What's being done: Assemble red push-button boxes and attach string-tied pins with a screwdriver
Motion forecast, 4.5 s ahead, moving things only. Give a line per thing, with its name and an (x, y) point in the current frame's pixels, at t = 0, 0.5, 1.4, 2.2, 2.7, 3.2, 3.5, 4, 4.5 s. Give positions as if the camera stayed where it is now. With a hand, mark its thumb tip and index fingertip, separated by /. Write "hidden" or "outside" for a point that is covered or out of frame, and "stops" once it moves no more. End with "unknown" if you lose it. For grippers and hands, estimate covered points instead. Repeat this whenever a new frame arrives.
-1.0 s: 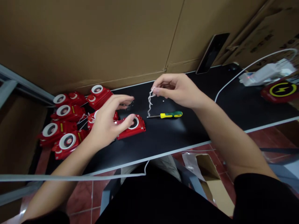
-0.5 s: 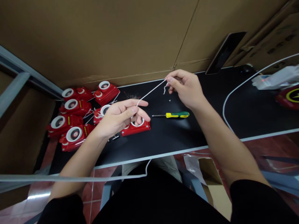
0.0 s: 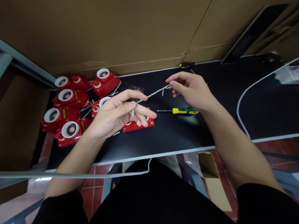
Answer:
white string: (152, 95) (132, 100) (145, 102) (146, 106) (150, 111) (151, 114) stops
small silver screw: (178, 93) (178, 93) hidden (160, 105) (154, 114) (153, 115) (156, 115) (153, 114) (153, 115)
left hand: (143, 104)/(145, 100) (144, 104)/(144, 109) (147, 108)/(157, 117) (148, 110)/(157, 118) (149, 115)/(150, 124) (151, 117)/(148, 126) (148, 117)/(149, 125) (152, 117)/(150, 126) (151, 117)/(151, 125)
right hand: (166, 84)/(165, 83) (176, 84)/(173, 83) (174, 97)/(172, 95) (155, 107)/(161, 103) (150, 120)/(156, 117) (152, 116)/(152, 117) (154, 116)/(156, 118) (148, 124)/(155, 116) (151, 118)/(151, 112)

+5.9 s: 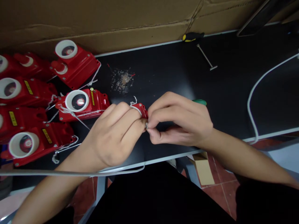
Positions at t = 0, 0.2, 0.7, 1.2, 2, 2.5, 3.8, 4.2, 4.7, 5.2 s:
white string: (147, 125) (147, 126) (150, 128) (148, 126) (150, 132) (150, 131) (150, 140) (130, 117) (115, 112) (116, 118)
small silver screw: (147, 126) (147, 127) (151, 128) (148, 126) (150, 132) (150, 131) (151, 140) (126, 109) (104, 105) (109, 114)
green and yellow screwdriver: (199, 103) (199, 103) (199, 103) (199, 103) (199, 103) (199, 103) hidden (178, 105) (176, 106) (170, 113)
left hand: (141, 128)/(139, 134) (140, 129)/(142, 134) (144, 130)/(148, 131) (142, 127)/(143, 134) (144, 131)/(142, 141) (143, 132)/(137, 142) (156, 144)/(152, 142) (132, 109)/(126, 112) (109, 104)/(104, 114) (118, 111)/(115, 120)
right hand: (145, 126)/(147, 130) (146, 127)/(149, 133) (146, 129)/(150, 135) (147, 129)/(160, 138) (147, 133)/(157, 145) (147, 134)/(157, 145) (149, 144)/(162, 148) (176, 112)/(178, 102) (169, 116)/(163, 108) (162, 126)/(157, 116)

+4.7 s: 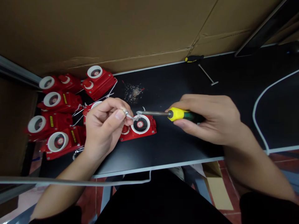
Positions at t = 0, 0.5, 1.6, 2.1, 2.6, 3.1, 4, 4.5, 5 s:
red push-button box: (138, 127) (138, 127) (138, 127) (138, 127) (136, 129) (141, 121) (144, 119) (147, 119) (150, 121)
white string: (133, 118) (135, 122) (132, 115) (141, 119) (154, 97) (175, 121) (171, 122) stops
small silver screw: (127, 113) (130, 118) (132, 114) (135, 115) (161, 77) (187, 108) (164, 127) (164, 125) (168, 128)
green and yellow screwdriver: (177, 114) (172, 119) (173, 117) (170, 117) (204, 97) (220, 122) (196, 133) (196, 129) (202, 127)
left hand: (131, 112)/(125, 118) (138, 116)/(133, 123) (136, 113)/(133, 113) (139, 121)/(137, 114) (141, 140)/(135, 106) (142, 135)/(139, 111) (142, 132)/(140, 106) (147, 132)/(146, 108) (150, 132)/(151, 112)
right hand: (173, 123)/(168, 117) (167, 131)/(163, 122) (167, 126)/(167, 110) (167, 127)/(162, 122) (191, 104)/(185, 102) (211, 124)/(205, 125) (189, 136)/(185, 134) (191, 133)/(185, 125) (201, 121)/(198, 116)

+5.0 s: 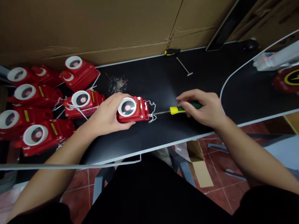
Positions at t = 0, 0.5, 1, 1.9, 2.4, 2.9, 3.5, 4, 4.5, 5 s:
right hand: (177, 106)/(174, 101) (189, 100)/(189, 100) (188, 99)/(185, 101) (179, 113)/(183, 102) (181, 104)/(181, 106) (177, 112)/(179, 108) (179, 113)/(185, 105) (180, 113)/(183, 108) (180, 114)/(184, 107) (178, 119)/(180, 110)

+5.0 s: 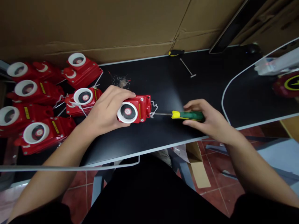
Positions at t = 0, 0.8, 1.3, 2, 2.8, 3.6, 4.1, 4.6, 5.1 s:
red push-button box: (134, 110) (130, 105) (130, 97) (129, 98) (129, 97) (125, 95) stops
white string: (154, 109) (150, 110) (147, 106) (195, 89) (195, 89) (159, 111) (147, 103) (140, 95) (126, 95)
small silver screw: (152, 114) (145, 112) hidden hidden hidden hidden hidden hidden hidden
green and yellow screwdriver: (178, 115) (193, 104) (182, 103) stops
T-shaped metal pin: (187, 68) (187, 68) (187, 68) (187, 68) (187, 68) (187, 68) (182, 65) (168, 75) (152, 103)
left hand: (137, 120)/(137, 98) (127, 113)/(133, 94) (123, 106)/(137, 90) (123, 105)/(133, 92) (123, 106)/(132, 93) (165, 110)/(153, 107) (155, 115)/(156, 115) (148, 105)/(145, 107) (143, 103)/(145, 101)
right hand: (182, 120)/(183, 111) (199, 105)/(194, 104) (152, 107)/(154, 106) (243, 72)/(252, 69) (246, 66)/(254, 70) (153, 110)/(155, 111) (183, 71)/(182, 70) (169, 82)/(156, 90) (156, 110)/(140, 107)

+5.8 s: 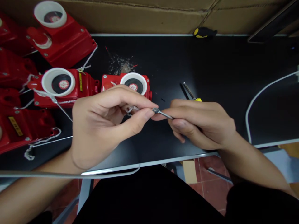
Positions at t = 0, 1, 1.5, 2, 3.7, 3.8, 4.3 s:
white string: (132, 110) (133, 107) (157, 119) (168, 100) (132, 107) (149, 112) (155, 123)
T-shaped metal pin: (165, 115) (151, 118) (164, 99) (163, 101) (170, 105) (170, 101) (169, 94)
right hand: (170, 124)/(149, 131) (158, 125)/(156, 130) (144, 132)/(143, 132) (173, 93)/(166, 91) (175, 104)/(160, 95) (175, 105)/(162, 93) (161, 130)/(156, 119)

